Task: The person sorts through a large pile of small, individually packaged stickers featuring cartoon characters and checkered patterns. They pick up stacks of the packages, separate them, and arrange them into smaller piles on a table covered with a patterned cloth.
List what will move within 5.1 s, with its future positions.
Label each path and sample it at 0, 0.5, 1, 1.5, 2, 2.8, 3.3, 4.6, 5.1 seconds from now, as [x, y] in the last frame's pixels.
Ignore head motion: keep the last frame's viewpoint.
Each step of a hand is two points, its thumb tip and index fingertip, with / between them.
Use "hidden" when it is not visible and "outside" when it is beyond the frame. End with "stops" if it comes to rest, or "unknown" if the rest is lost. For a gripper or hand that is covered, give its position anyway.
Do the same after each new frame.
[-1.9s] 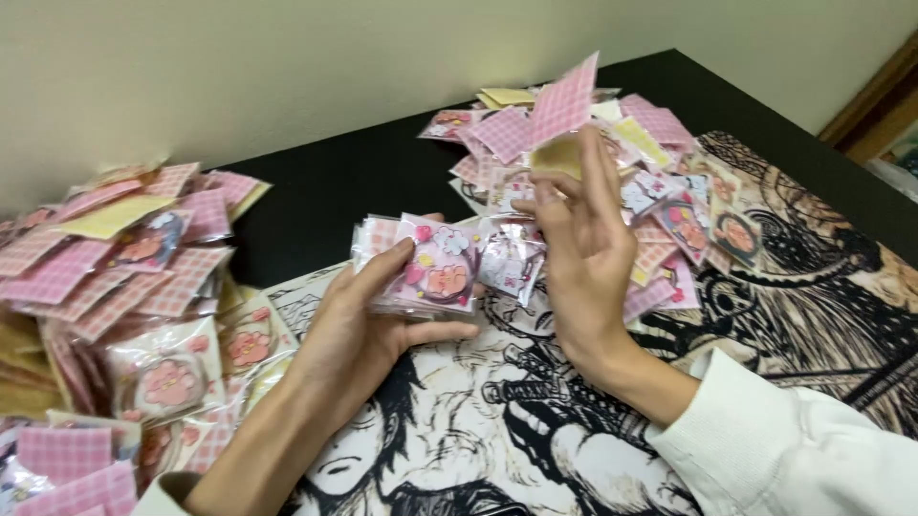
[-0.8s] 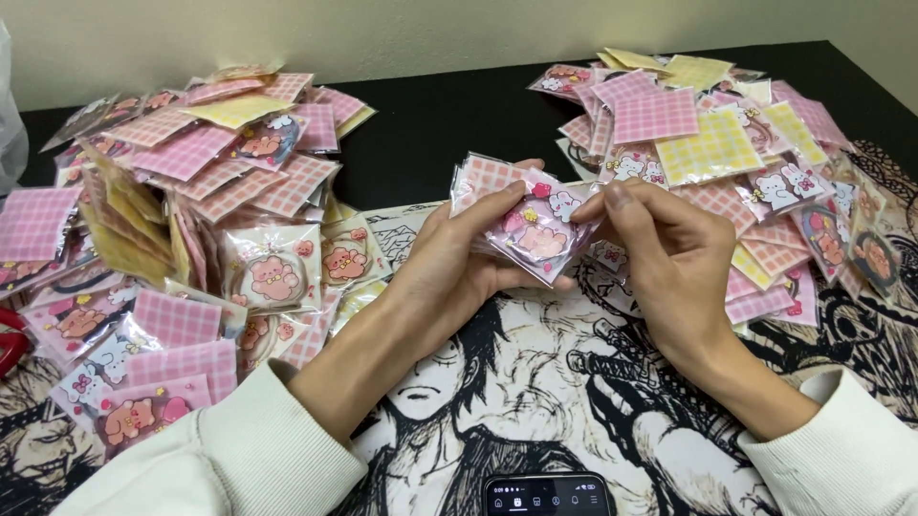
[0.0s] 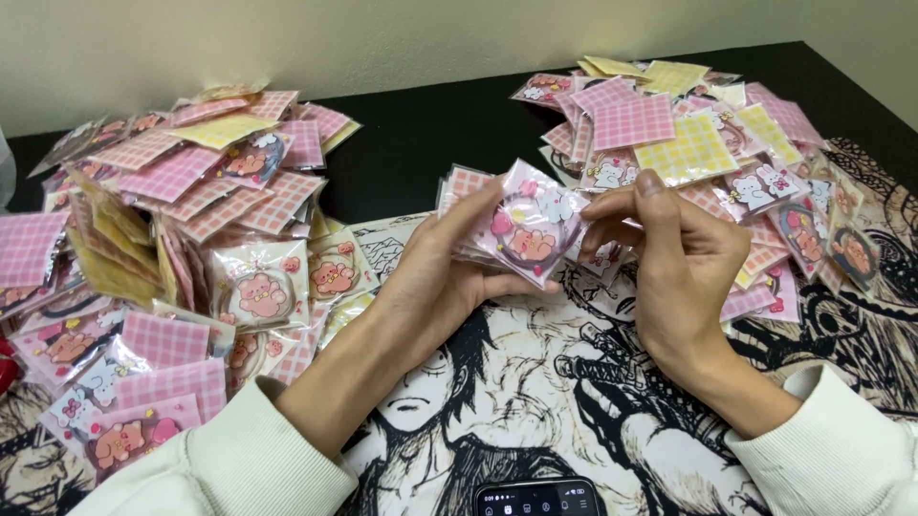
pink cartoon packet with dark ring: [528, 222] [693, 58] [490, 149] stops
orange checkered sticker packet: [468, 191] [502, 214] [522, 214] [533, 219] [541, 193] [631, 131] stops
pink cartoon packet with blue ring: hidden [488, 258] [466, 197] [470, 196] [497, 230] [523, 229] [533, 229] [625, 105] [625, 105]
cream cartoon packet with dark ring: hidden hidden hidden hidden hidden [474, 200] [463, 205] [514, 216] [530, 212]
left hand: [502, 184]/[530, 197] [496, 195]/[530, 195] [510, 201]/[531, 206] [512, 197]/[531, 208] [480, 190]/[528, 192] [510, 200]/[520, 202] [511, 195]/[521, 213] [538, 235]/[542, 212] [542, 238]/[527, 181]
right hand: [644, 180]/[597, 205] [675, 166]/[733, 95] [586, 203]/[569, 184] [595, 199]/[573, 208] [612, 183]/[579, 186] [586, 200]/[562, 165] [591, 199]/[567, 204] [573, 209]/[549, 170] [593, 196]/[564, 215]

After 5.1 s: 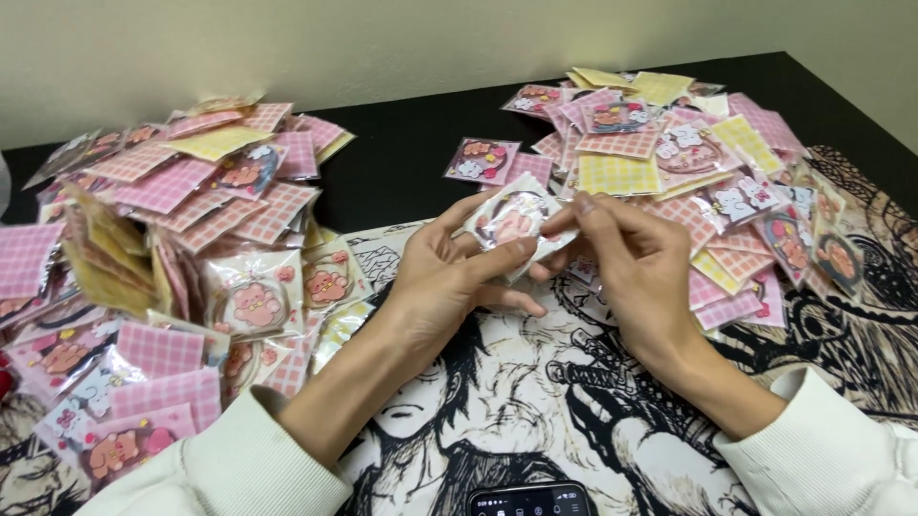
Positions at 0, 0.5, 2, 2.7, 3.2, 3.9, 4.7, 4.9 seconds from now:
cream cartoon packet with dark ring: [519, 224] [531, 220] [665, 127] stops
left hand: [532, 248]/[517, 192] [535, 246]/[515, 187] [517, 233]/[535, 215] [526, 244]/[531, 212] [495, 213]/[505, 205] [495, 211]/[494, 212] stops
right hand: [581, 207]/[553, 225] [600, 191]/[567, 225] [541, 233]/[520, 224] [540, 235]/[518, 231] [558, 242]/[518, 219] [591, 217]/[529, 202] [582, 226]/[526, 213] [594, 212]/[530, 205]

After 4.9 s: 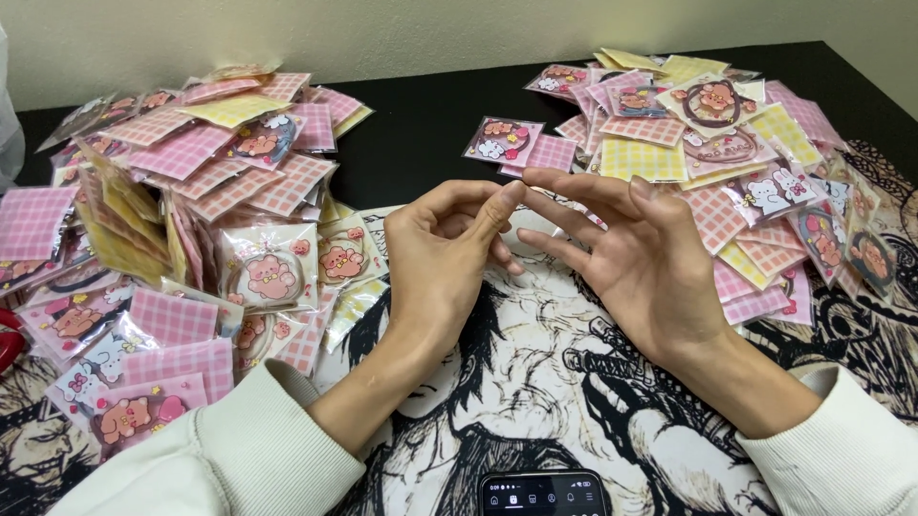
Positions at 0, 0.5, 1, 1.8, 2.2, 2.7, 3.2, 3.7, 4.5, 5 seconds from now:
left hand: [521, 190]/[521, 194] [524, 190]/[517, 202] [524, 188]/[513, 192] [524, 190]/[520, 197] [544, 200]/[546, 206] [550, 210]/[554, 210] [556, 226]/[564, 214] [543, 221]/[548, 209] stops
right hand: [629, 191]/[559, 183] [636, 185]/[562, 187] [638, 184]/[567, 185] [635, 182]/[566, 187] [613, 212]/[561, 211] [610, 212]/[563, 212] [641, 179]/[586, 183] stops

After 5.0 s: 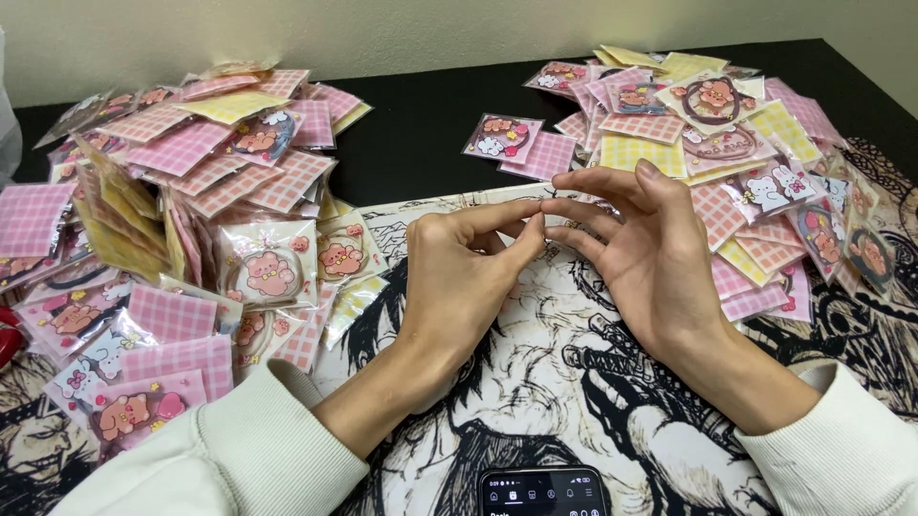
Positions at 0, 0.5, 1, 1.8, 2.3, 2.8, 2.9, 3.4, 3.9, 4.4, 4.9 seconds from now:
left hand: [543, 217]/[551, 204] [543, 217]/[552, 204] [540, 219]/[545, 205] [548, 223]/[551, 211] [551, 224]/[556, 215] [564, 239]/[573, 225] [566, 240]/[573, 226] [567, 244]/[573, 224] [572, 248]/[571, 227] [563, 244]/[571, 232] [571, 253]/[571, 232]
right hand: [639, 171]/[581, 178] [639, 170]/[582, 179] [627, 175]/[570, 189] [630, 174]/[584, 184] [625, 179]/[577, 187] [620, 184]/[572, 194] [620, 186]/[574, 196] [620, 185]/[575, 195] [616, 191]/[573, 199] [611, 199]/[568, 213] [610, 195]/[567, 207]

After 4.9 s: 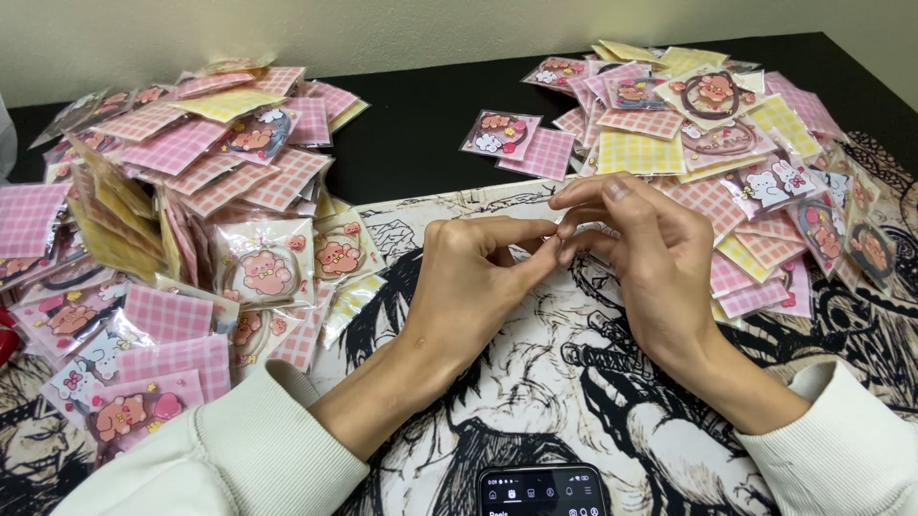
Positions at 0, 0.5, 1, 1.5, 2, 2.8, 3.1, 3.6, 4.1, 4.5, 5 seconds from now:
left hand: [569, 249]/[570, 227] [556, 243]/[574, 238] [562, 241]/[569, 219] [559, 242]/[567, 220] [558, 243]/[565, 217] [558, 239]/[569, 218] [556, 244]/[570, 226] [562, 254]/[574, 260] [562, 254]/[572, 264] [563, 247]/[569, 268] [559, 250]/[573, 229]
right hand: [609, 191]/[566, 203] [599, 196]/[555, 214] [598, 196]/[559, 212] [604, 190]/[565, 205] [590, 203]/[551, 222] [592, 197]/[552, 216] [591, 199]/[553, 215] [588, 200]/[549, 218] stops

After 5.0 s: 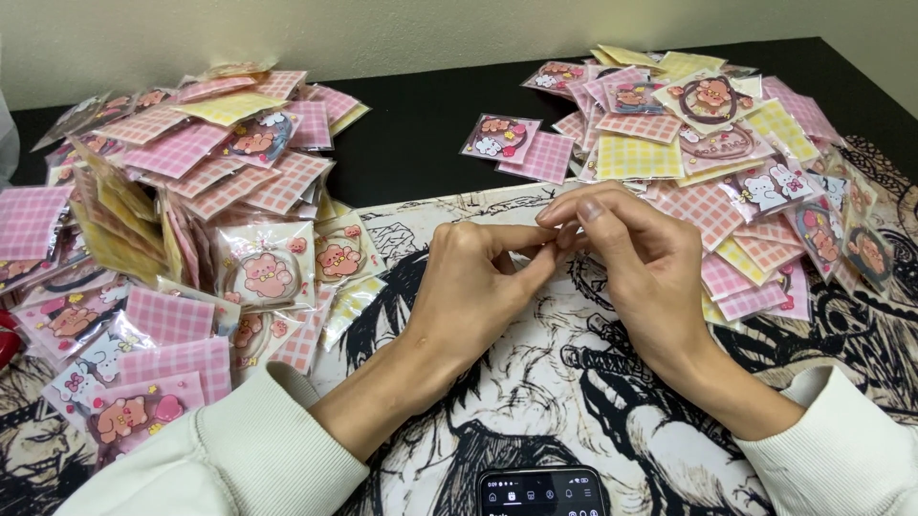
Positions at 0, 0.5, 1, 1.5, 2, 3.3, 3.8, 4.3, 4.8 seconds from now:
left hand: [559, 252]/[573, 231] [564, 255]/[576, 235] [563, 260]/[575, 241] [565, 259]/[578, 248] [564, 260]/[577, 261] [586, 289]/[589, 269] [569, 262]/[553, 274] [347, 120]/[334, 141] [128, 149]/[100, 171]
right hand: [587, 204]/[549, 224] [589, 201]/[553, 219] [590, 201]/[552, 219] [590, 203]/[553, 219] [590, 203]/[553, 219] [575, 206]/[545, 237] [570, 181]/[537, 216] [538, 189]/[519, 208] [285, 72]/[340, 61]

